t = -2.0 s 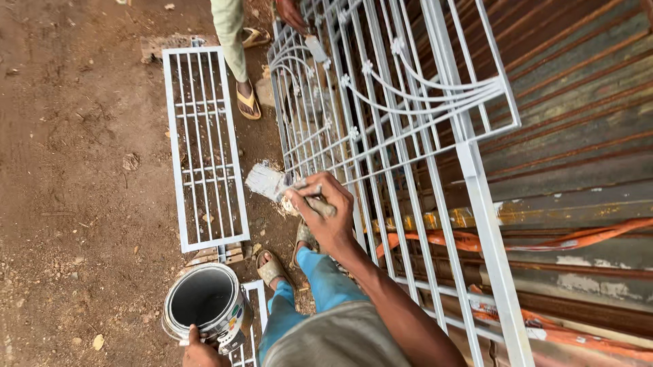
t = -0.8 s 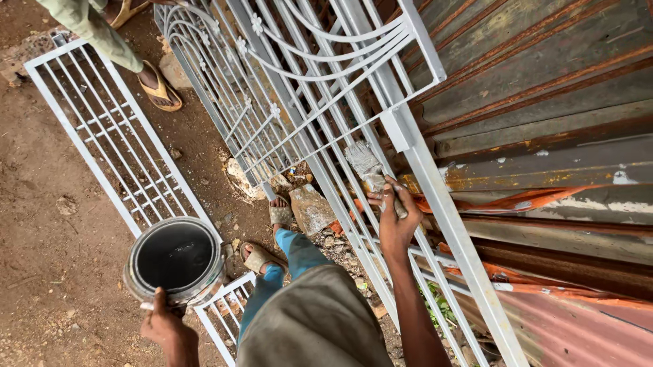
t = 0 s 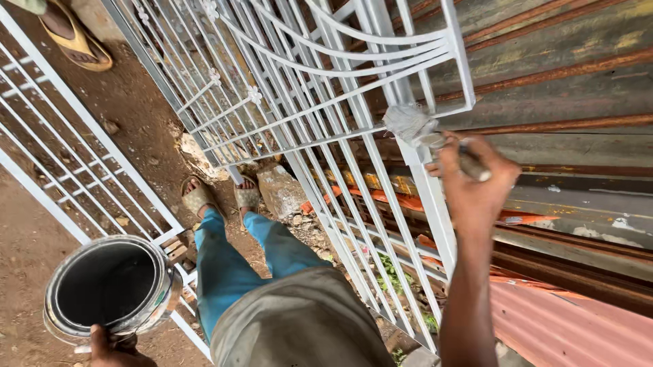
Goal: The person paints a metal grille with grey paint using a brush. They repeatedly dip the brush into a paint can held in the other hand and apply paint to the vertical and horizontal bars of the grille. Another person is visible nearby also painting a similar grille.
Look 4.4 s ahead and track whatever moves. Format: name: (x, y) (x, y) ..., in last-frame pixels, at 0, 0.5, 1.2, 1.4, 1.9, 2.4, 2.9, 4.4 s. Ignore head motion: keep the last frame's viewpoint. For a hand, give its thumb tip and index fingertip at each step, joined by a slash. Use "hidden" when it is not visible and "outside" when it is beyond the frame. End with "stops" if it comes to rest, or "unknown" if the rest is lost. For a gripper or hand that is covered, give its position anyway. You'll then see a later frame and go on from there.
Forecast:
metal paint can: (112, 288) (87, 277) (94, 268) (102, 261) (112, 270) (121, 287) (120, 296) (87, 308)
paintbrush with wooden handle: (434, 140) (401, 109) (374, 121) (385, 135) (378, 136) (369, 121) (354, 107) (381, 134)
left hand: (85, 327)/(102, 317) (75, 323)/(87, 327) (78, 312)/(64, 329) (88, 307)/(75, 322) (102, 314)/(86, 327) (115, 326)/(113, 338) (114, 340)/(101, 358) (96, 347)/(108, 354)
right hand: (439, 145)/(437, 140) (403, 102)/(407, 98) (386, 119)/(384, 118) (388, 137)/(385, 131) (396, 149)/(392, 142) (378, 128)/(376, 118) (376, 107)/(382, 101) (394, 134)/(403, 141)

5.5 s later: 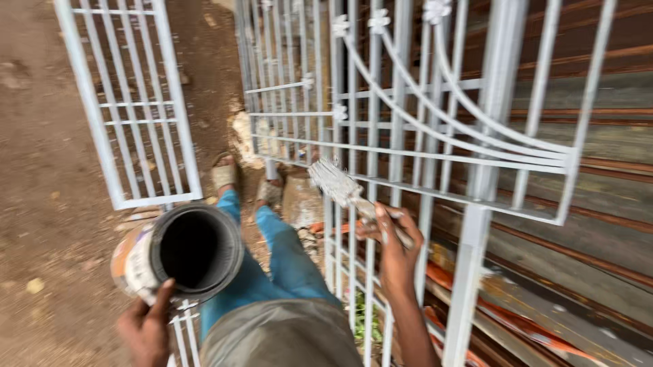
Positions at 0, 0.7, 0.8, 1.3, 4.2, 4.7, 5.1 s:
metal paint can: (182, 255) (240, 205) (235, 210) (260, 223) outside outside outside
paintbrush with wooden handle: (357, 201) (284, 242) (301, 257) (317, 279) hidden hidden hidden
left hand: (177, 278)/(176, 290) (221, 244)/(210, 269) (215, 243)/(209, 266) (233, 262)/(232, 284) outside outside outside
right hand: (384, 209)/(377, 206) (289, 257)/(288, 245) (319, 272)/(314, 260) (324, 294)/(322, 280) unknown

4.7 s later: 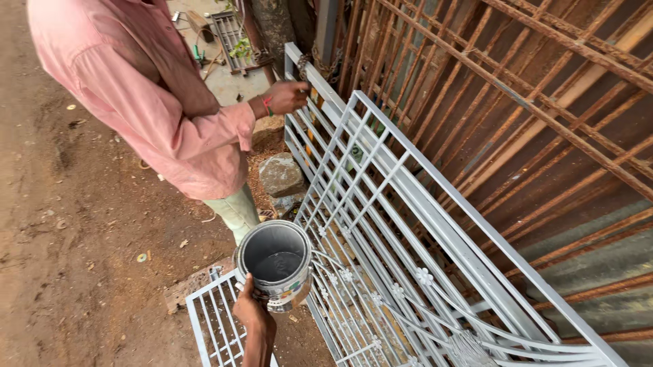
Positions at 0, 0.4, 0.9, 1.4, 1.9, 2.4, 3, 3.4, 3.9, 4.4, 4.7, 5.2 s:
metal paint can: (276, 264) (272, 277) (289, 297) (311, 306) (318, 306) (314, 302) (338, 307) (335, 312) (316, 311) (286, 319) (299, 323) (304, 325)
paintbrush with wooden handle: hidden hidden outside (315, 311) (308, 323) (371, 363) (422, 338) (448, 350) (395, 348) (397, 343) (383, 335) (435, 361)
left hand: (248, 277)/(253, 288) (247, 294)/(251, 306) (253, 337)/(257, 361) (271, 360)/outside (274, 366)/outside (273, 356)/outside (307, 364)/outside (308, 356)/outside (282, 340)/(288, 362) (259, 347)/(268, 366) (269, 348)/outside (265, 355)/outside

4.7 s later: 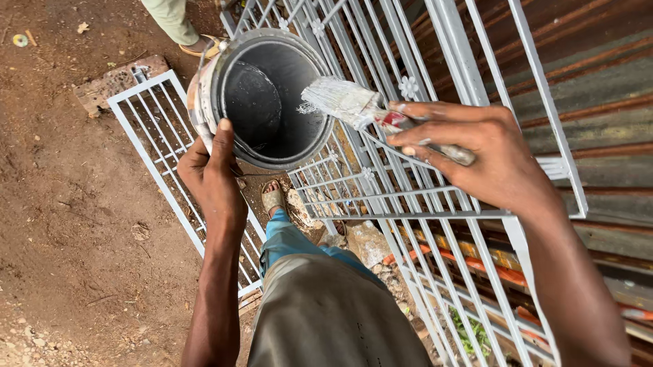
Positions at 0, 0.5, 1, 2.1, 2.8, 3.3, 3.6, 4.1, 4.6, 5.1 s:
metal paint can: (264, 100) (270, 106) (277, 125) (267, 180) (241, 198) (249, 185) (260, 185) (266, 177) (274, 161) (276, 157)
paintbrush with wooden handle: (382, 117) (423, 156) (365, 179) (426, 211) (414, 192) (416, 189) (411, 178) (410, 185) (411, 191) (399, 173)
left hand: (222, 126)/(236, 153) (217, 135)/(227, 162) (225, 143)/(232, 161) (241, 212)/(230, 196) (214, 225)/(212, 221) (209, 201)/(219, 219) (236, 207)/(233, 208) (231, 187)/(236, 205) (239, 165)/(242, 187) (243, 157)/(246, 180)
right hand: (419, 152)/(405, 144) (455, 187)/(439, 182) (393, 214)/(391, 202) (420, 225)/(426, 215) (410, 208)/(412, 199) (412, 202)/(413, 193) (408, 196)/(408, 187) (402, 197)/(405, 190) (404, 194)/(408, 188) (388, 193)/(391, 182)

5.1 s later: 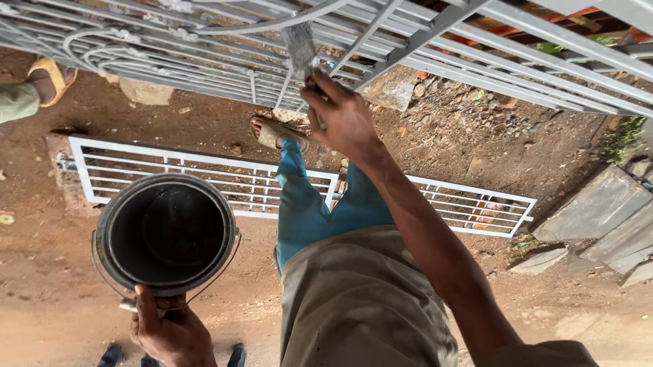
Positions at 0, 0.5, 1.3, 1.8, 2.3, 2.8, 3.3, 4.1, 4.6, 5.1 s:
metal paint can: (165, 234) (176, 234) (183, 233) (199, 241) (246, 240) (195, 230) (163, 224) (170, 203) (169, 193) (181, 183)
paintbrush with wooden handle: (307, 69) (312, 68) (336, 77) (336, 79) (333, 60) (325, 88) (291, 85) (384, 110) (373, 93) (400, 83)
left hand: (133, 291)/(161, 307) (155, 289)/(178, 299) (160, 291)/(179, 286) (185, 304)/(202, 306) (232, 299)/(256, 314) (163, 288)/(181, 311) (127, 283)/(144, 306) (128, 260)/(143, 284) (128, 249)/(142, 273) (133, 236)/(155, 258)
right hand: (319, 109)/(308, 97) (331, 120)/(322, 104) (340, 108)/(333, 99) (333, 99)/(326, 89) (342, 75)/(334, 70) (326, 87)/(324, 87) (299, 123)/(294, 115) (380, 133)/(377, 126) (381, 123)/(374, 114) (402, 87)/(393, 85)

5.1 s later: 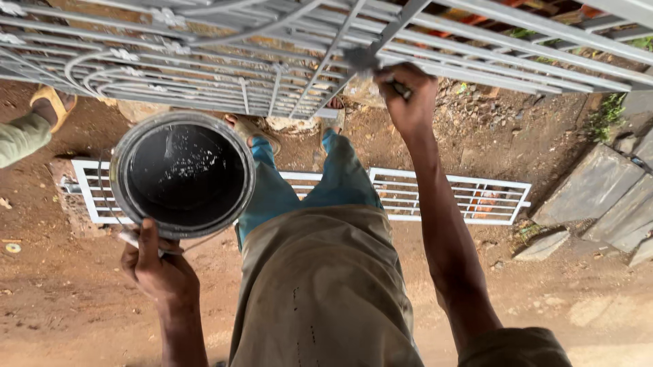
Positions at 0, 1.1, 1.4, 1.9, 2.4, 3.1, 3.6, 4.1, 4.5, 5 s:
metal paint can: (184, 175) (135, 135) (112, 113) (98, 137) (118, 148) (152, 151) (168, 140) (143, 152) (118, 156) (76, 194)
paintbrush with wooden handle: (375, 71) (163, 119) (163, 163) (259, 145) (303, 131) (327, 109) (303, 94) (299, 107) (322, 75) outside
left hand: (144, 224)/(165, 244) (130, 220)/(155, 249) (113, 215)/(150, 238) (103, 218)/(139, 244) (119, 219)/(154, 238) (132, 205)/(162, 240) (156, 188)/(164, 183) (130, 202)/(158, 225) (103, 205)/(132, 234) (68, 249)/(100, 268)
right hand: (378, 75)/(369, 73) (172, 166)/(153, 143) (173, 182)/(151, 169) (341, 142)/(326, 135) (379, 134)/(369, 126) (389, 118)/(381, 107) (340, 93)/(338, 72) (359, 114)/(354, 110) (376, 89)/(368, 87) outside

